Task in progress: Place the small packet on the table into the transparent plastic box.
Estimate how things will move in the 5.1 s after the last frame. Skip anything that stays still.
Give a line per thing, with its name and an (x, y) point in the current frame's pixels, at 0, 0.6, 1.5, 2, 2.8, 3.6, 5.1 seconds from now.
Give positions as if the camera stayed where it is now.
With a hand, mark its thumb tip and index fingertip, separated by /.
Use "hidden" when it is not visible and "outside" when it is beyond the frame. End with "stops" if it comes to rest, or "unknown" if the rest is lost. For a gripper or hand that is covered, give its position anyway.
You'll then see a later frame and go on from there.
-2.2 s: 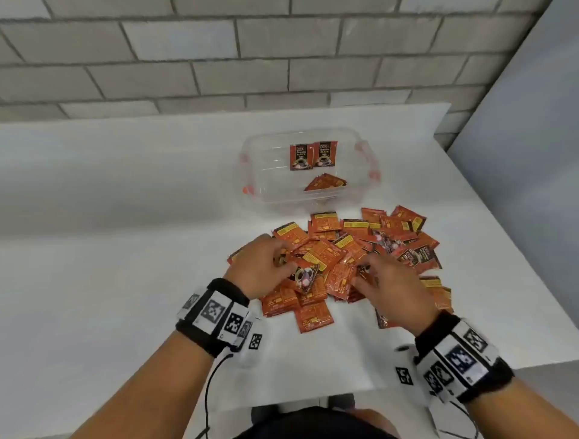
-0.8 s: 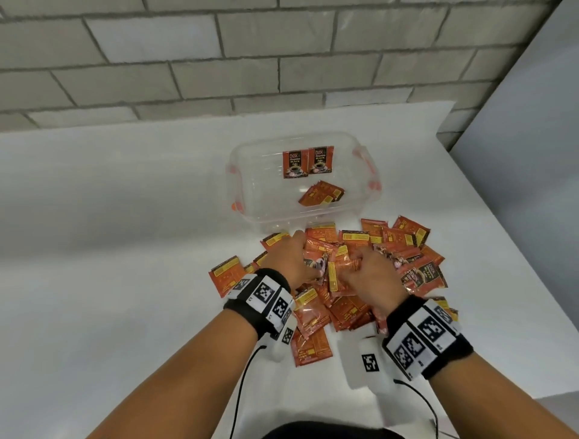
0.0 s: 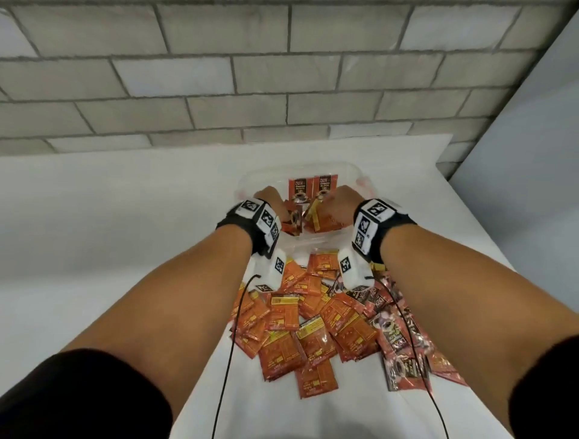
bunch of orange coffee packets: (291, 217) (283, 230) (283, 230) (283, 230) (283, 230) (283, 230) hidden
bunch of orange coffee packets: hidden (232, 303) (230, 295) (250, 304) (280, 309) (267, 295) (282, 226)
bunch of orange coffee packets: hidden hidden (367, 275) (351, 288) (359, 340) (358, 340) (319, 220)
left hand: (288, 219)/(278, 217) (265, 261)/(255, 280) (249, 296)/(236, 269) (261, 315)/(255, 286) (287, 322)/(291, 287) (279, 302)/(275, 282) (280, 274)/(280, 270)
right hand: (321, 208)/(326, 213) (348, 272)/(348, 267) (367, 268)/(367, 252) (349, 303)/(356, 277) (354, 348)/(364, 324) (357, 347)/(366, 330) (325, 266)/(319, 250)

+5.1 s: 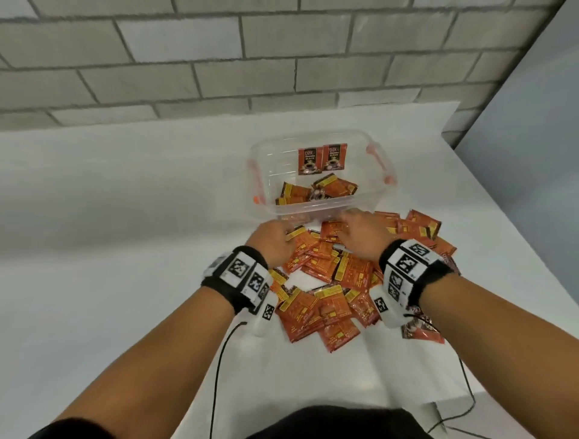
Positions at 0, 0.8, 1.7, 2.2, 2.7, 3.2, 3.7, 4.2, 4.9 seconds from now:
bunch of orange coffee packets: (300, 240) (309, 247) (315, 252) (319, 268) (323, 252) (299, 177) (296, 193) stops
bunch of orange coffee packets: (333, 231) (338, 238) (372, 245) (361, 272) (362, 263) (342, 170) (322, 185) stops
bunch of orange coffee packets: hidden hidden hidden hidden hidden hidden hidden (284, 259) (250, 268)
bunch of orange coffee packets: hidden hidden hidden hidden hidden hidden (317, 257) (315, 260) (347, 239)
left hand: (297, 238)/(295, 235) (308, 255)/(299, 231) (320, 267)/(298, 235) (319, 282)/(315, 255) (327, 266)/(321, 242) (304, 169)/(294, 170) (305, 167)/(297, 175) (291, 260)/(275, 239) (262, 270)/(248, 254)
right hand: (339, 230)/(332, 216) (337, 242)/(340, 233) (367, 260)/(377, 225) (355, 286)/(356, 257) (354, 267)/(363, 234) (342, 150)/(345, 156) (329, 171)/(335, 158) (311, 258)/(308, 236) (335, 238)/(352, 223)

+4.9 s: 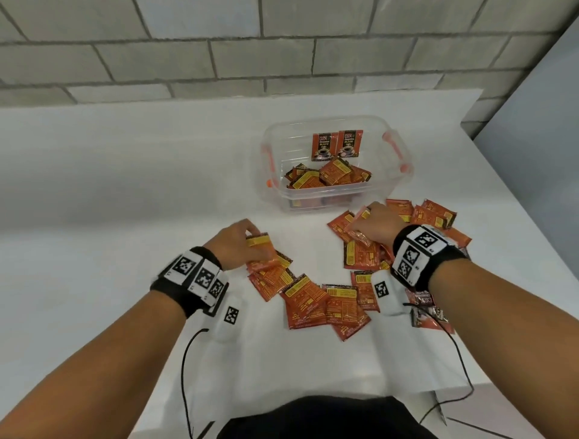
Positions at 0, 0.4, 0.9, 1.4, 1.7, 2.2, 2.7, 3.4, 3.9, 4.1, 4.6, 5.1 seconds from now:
bunch of orange coffee packets: (261, 252) (270, 264) (291, 280) (309, 266) (284, 164) (315, 173) (306, 174) stops
bunch of orange coffee packets: (360, 226) (343, 229) (360, 243) (362, 247) (373, 177) (343, 165) (349, 171) stops
bunch of orange coffee packets: hidden hidden hidden hidden hidden hidden hidden (398, 240) (393, 254) (390, 282) stops
bunch of orange coffee packets: hidden hidden hidden hidden hidden hidden hidden (438, 263) (445, 287) (452, 317) (434, 313) (440, 318)
left hand: (273, 253)/(260, 237) (278, 272)/(262, 249) (297, 295)/(305, 256) (310, 273)/(307, 259) (283, 171)/(278, 161) (311, 174)/(300, 155) (351, 190)/(346, 178) (401, 252)/(390, 219) (394, 263)/(404, 245) (386, 289)/(392, 269) (382, 305)/(389, 261) (379, 294)/(385, 260)
right hand: (348, 225)/(365, 211) (337, 233)/(357, 212) (356, 249)/(356, 223) (359, 256)/(361, 235) (372, 176)/(373, 167) (350, 163)/(353, 154) (410, 173)/(411, 161) (421, 268)/(455, 252) (447, 272)/(450, 263) (451, 300)/(457, 298) (425, 318)/(449, 290) (434, 324)/(447, 308)

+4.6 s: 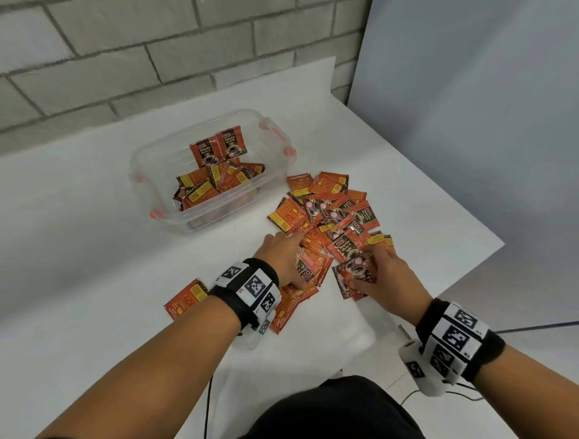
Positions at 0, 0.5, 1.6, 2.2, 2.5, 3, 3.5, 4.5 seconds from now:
bunch of orange coffee packets: (309, 267) (307, 266) (302, 260) (201, 163) (198, 183) stops
bunch of orange coffee packets: (356, 273) (362, 277) (349, 251) (275, 152) (225, 159) (231, 175) stops
bunch of orange coffee packets: hidden hidden hidden hidden (196, 276) (196, 276) (208, 267) (184, 324)
left hand: (309, 288)/(304, 244) (303, 280)/(299, 244) (300, 268)/(299, 239) (205, 155)/(183, 144) (199, 170)/(175, 160) (178, 213)/(175, 216) (209, 268)/(200, 248) (187, 329)/(184, 295)
right hand: (349, 282)/(360, 249) (356, 285)/(362, 266) (339, 264)/(347, 244) (274, 157)/(269, 146) (214, 145)/(222, 139) (262, 181)/(254, 175) (241, 273)/(247, 247) (227, 296)/(217, 269)

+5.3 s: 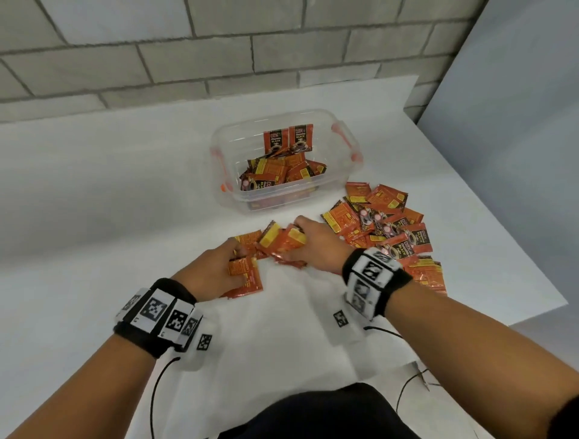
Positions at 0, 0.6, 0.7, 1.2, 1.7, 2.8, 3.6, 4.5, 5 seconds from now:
bunch of orange coffee packets: (243, 273) (275, 246) (305, 250) (338, 253) (290, 172) (259, 172) stops
bunch of orange coffee packets: (426, 273) (413, 253) (411, 251) (402, 245) (370, 173) (290, 156) stops
bunch of orange coffee packets: hidden hidden hidden hidden (357, 261) (357, 261) (345, 261) (358, 249) (347, 254)
bunch of orange coffee packets: hidden hidden hidden hidden hidden hidden (433, 270) (437, 269) (418, 246)
left hand: (245, 277)/(245, 257) (275, 250)/(268, 233) (307, 255)/(303, 236) (342, 259)/(341, 237) (285, 166)/(287, 162) (310, 188)/(311, 175) (348, 271)/(339, 233) (359, 262)/(357, 232) (353, 263)/(342, 235)
right hand: (281, 256)/(289, 237) (400, 267)/(404, 244) (400, 267)/(404, 246) (388, 257)/(402, 232) (358, 190)/(366, 169) (345, 167)/(350, 148) (438, 284)/(446, 263) (415, 270)/(438, 258) (403, 252)/(429, 243)

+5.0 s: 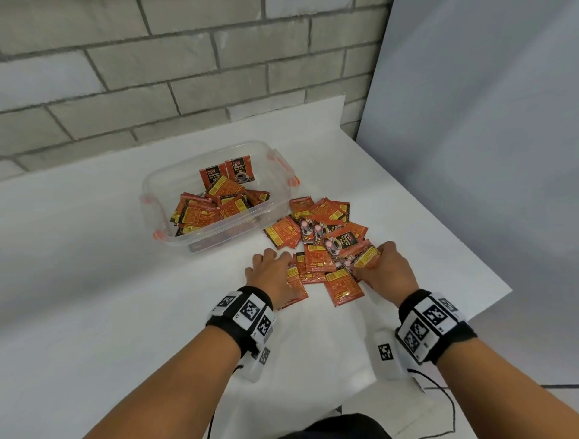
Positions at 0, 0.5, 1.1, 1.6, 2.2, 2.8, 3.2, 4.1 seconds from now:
bunch of orange coffee packets: (294, 281) (294, 276) (304, 279) (262, 260) (198, 211) (193, 216) stops
bunch of orange coffee packets: (364, 260) (341, 283) (341, 286) (316, 266) (212, 180) (204, 181) stops
bunch of orange coffee packets: hidden hidden hidden (280, 231) (281, 230) (282, 229) (286, 239) (304, 243)
bunch of orange coffee packets: hidden hidden hidden hidden hidden (323, 262) (323, 270) (354, 249)
left hand: (304, 289)/(291, 261) (305, 292)/(294, 250) (310, 293)/(300, 254) (259, 255)/(257, 249) (195, 205)/(173, 188) (277, 239)/(278, 221) (286, 261)/(275, 236) (312, 256)/(295, 231)
right hand: (350, 268)/(375, 255) (327, 297)/(351, 280) (330, 306)/(346, 278) (319, 266)/(315, 263) (200, 176)/(222, 178) (327, 237)/(320, 230) (323, 282)/(317, 251) (348, 248)/(366, 239)

